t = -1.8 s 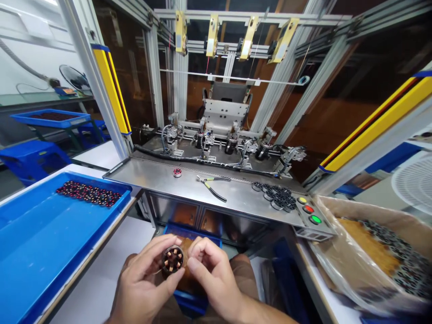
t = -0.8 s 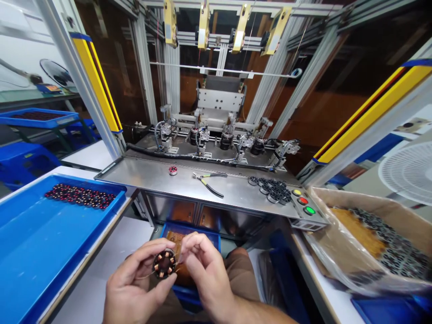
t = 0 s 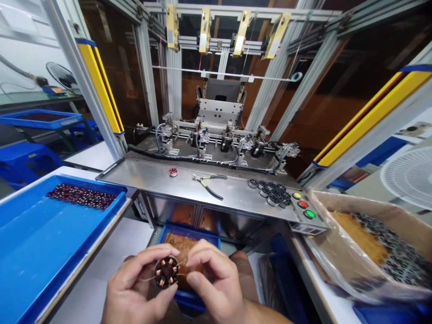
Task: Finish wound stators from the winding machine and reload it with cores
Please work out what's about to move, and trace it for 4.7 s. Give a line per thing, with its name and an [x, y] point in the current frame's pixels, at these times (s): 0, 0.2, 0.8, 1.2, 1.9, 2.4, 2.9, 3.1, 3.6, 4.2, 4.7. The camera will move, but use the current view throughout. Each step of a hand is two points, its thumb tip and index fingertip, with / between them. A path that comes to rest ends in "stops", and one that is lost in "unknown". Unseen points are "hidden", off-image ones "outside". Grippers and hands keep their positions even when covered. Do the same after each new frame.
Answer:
copper-wound stator: [166, 272] [165, 273] [168, 270] [177, 284] [179, 277] [180, 264] [181, 274] [182, 273] [184, 266] stops
left hand: [175, 276]/[166, 256] [176, 279]/[167, 257] [176, 280]/[170, 254] [181, 301]/[183, 265] [187, 287]/[171, 266] [170, 275]/[184, 260] [171, 287]/[162, 269] [173, 281]/[191, 273] [168, 288]/[161, 271] [181, 275]/[190, 263] [165, 302]/[170, 256]
right hand: [191, 272]/[188, 275] [188, 272]/[181, 270] [181, 299]/[180, 261] outside/[174, 312] [198, 284]/[192, 280] [201, 271]/[195, 277] [198, 269]/[196, 277] [199, 277]/[195, 281] [201, 259]/[197, 270] [198, 293]/[204, 240] [205, 261]/[199, 271]

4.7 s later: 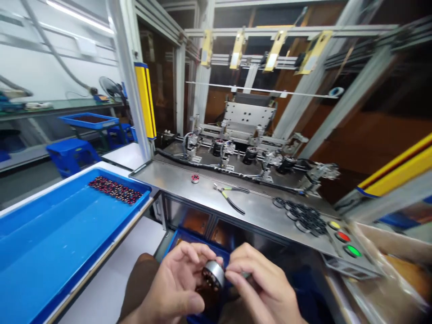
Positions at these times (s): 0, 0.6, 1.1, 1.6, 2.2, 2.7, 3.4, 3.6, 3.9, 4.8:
copper-wound stator: [213, 274] [205, 269] [207, 258] [213, 269] [210, 248] [210, 254] [216, 258] [215, 252] [213, 257] [208, 262]
left hand: [199, 305]/[199, 260] [190, 287]/[191, 261] [204, 270]/[208, 253] [210, 254]/[228, 280] [209, 260]/[202, 244] [208, 266]/[202, 253] [215, 267]/[219, 247] [210, 261]/[221, 244] [202, 266]/[219, 249] [205, 274]/[209, 250]
right hand: [233, 274]/[228, 283] [227, 266]/[221, 275] [226, 259]/[222, 266] [231, 262]/[227, 269] [222, 257]/[224, 277] [242, 260]/[212, 265] [247, 271]/[242, 255] [226, 280]/[236, 263] [226, 258]/[226, 268] [242, 273]/[239, 272]

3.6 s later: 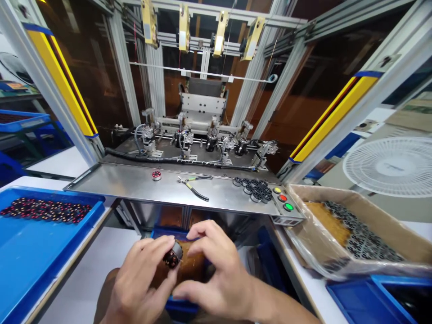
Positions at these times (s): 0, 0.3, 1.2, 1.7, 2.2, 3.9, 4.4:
copper-wound stator: [173, 255] [169, 262] [165, 268] [168, 267] [148, 268] [157, 265] [156, 267]
green-handled wire cutters: [192, 184] [192, 184] [192, 184] [192, 184] [189, 185] [187, 299] [182, 300]
left hand: [170, 264]/[176, 245] [162, 273]/[174, 252] [164, 282]/[165, 256] [163, 276]/[167, 257] [145, 281]/[138, 261] [150, 278]/[152, 263] [151, 280]/[155, 265]
right hand: [179, 284]/[190, 261] [180, 259]/[180, 270] [195, 270]/[191, 271] [185, 277]/[180, 268] [186, 196]/[186, 177] outside/[176, 288] outside/[174, 284]

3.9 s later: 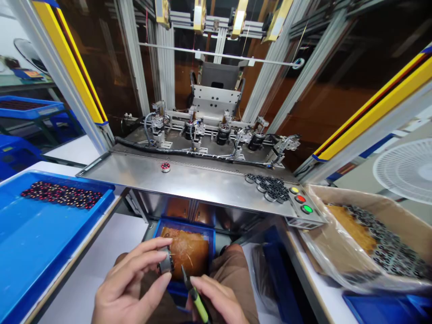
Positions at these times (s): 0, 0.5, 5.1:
green-handled wire cutters: [195, 297] [190, 299] [207, 181]
right hand: outside/[185, 285] outside/[182, 281] [212, 194]/[205, 178]

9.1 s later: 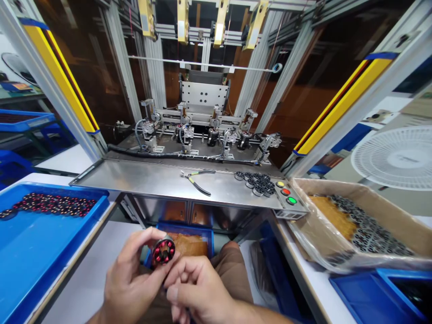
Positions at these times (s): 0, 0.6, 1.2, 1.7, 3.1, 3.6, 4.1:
red-wound stator: [163, 251] [162, 255] [173, 257] [175, 256] [167, 267] [164, 264] [164, 266]
left hand: [166, 252]/[151, 230] [164, 256]/[153, 236] [175, 267]/[161, 233] [176, 264]/[160, 234] [171, 272]/[171, 255] [169, 267]/[166, 252] [167, 266]/[164, 252]
right hand: [165, 295]/[165, 287] [161, 292]/[166, 287] [181, 264]/[191, 268] [189, 284]/[199, 266] [182, 271]/[190, 250] [187, 261]/[189, 254] [184, 267]/[186, 268]

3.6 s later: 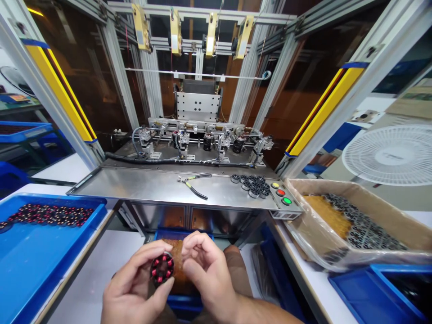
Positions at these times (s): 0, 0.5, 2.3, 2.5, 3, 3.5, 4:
red-wound stator: [161, 269] [161, 270] [171, 282] [170, 277] [170, 272] [171, 260] [168, 273]
left hand: [167, 272]/[163, 257] [165, 270]/[161, 256] [173, 295]/[182, 263] [180, 287]/[178, 258] [180, 279]/[165, 255] [157, 274]/[175, 252] [152, 274]/[172, 263]
right hand: [183, 264]/[186, 258] [181, 269]/[183, 272] [174, 319]/[172, 300] [187, 289]/[179, 285] [189, 277]/[182, 280] [189, 265]/[183, 274] [183, 273]/[178, 275]

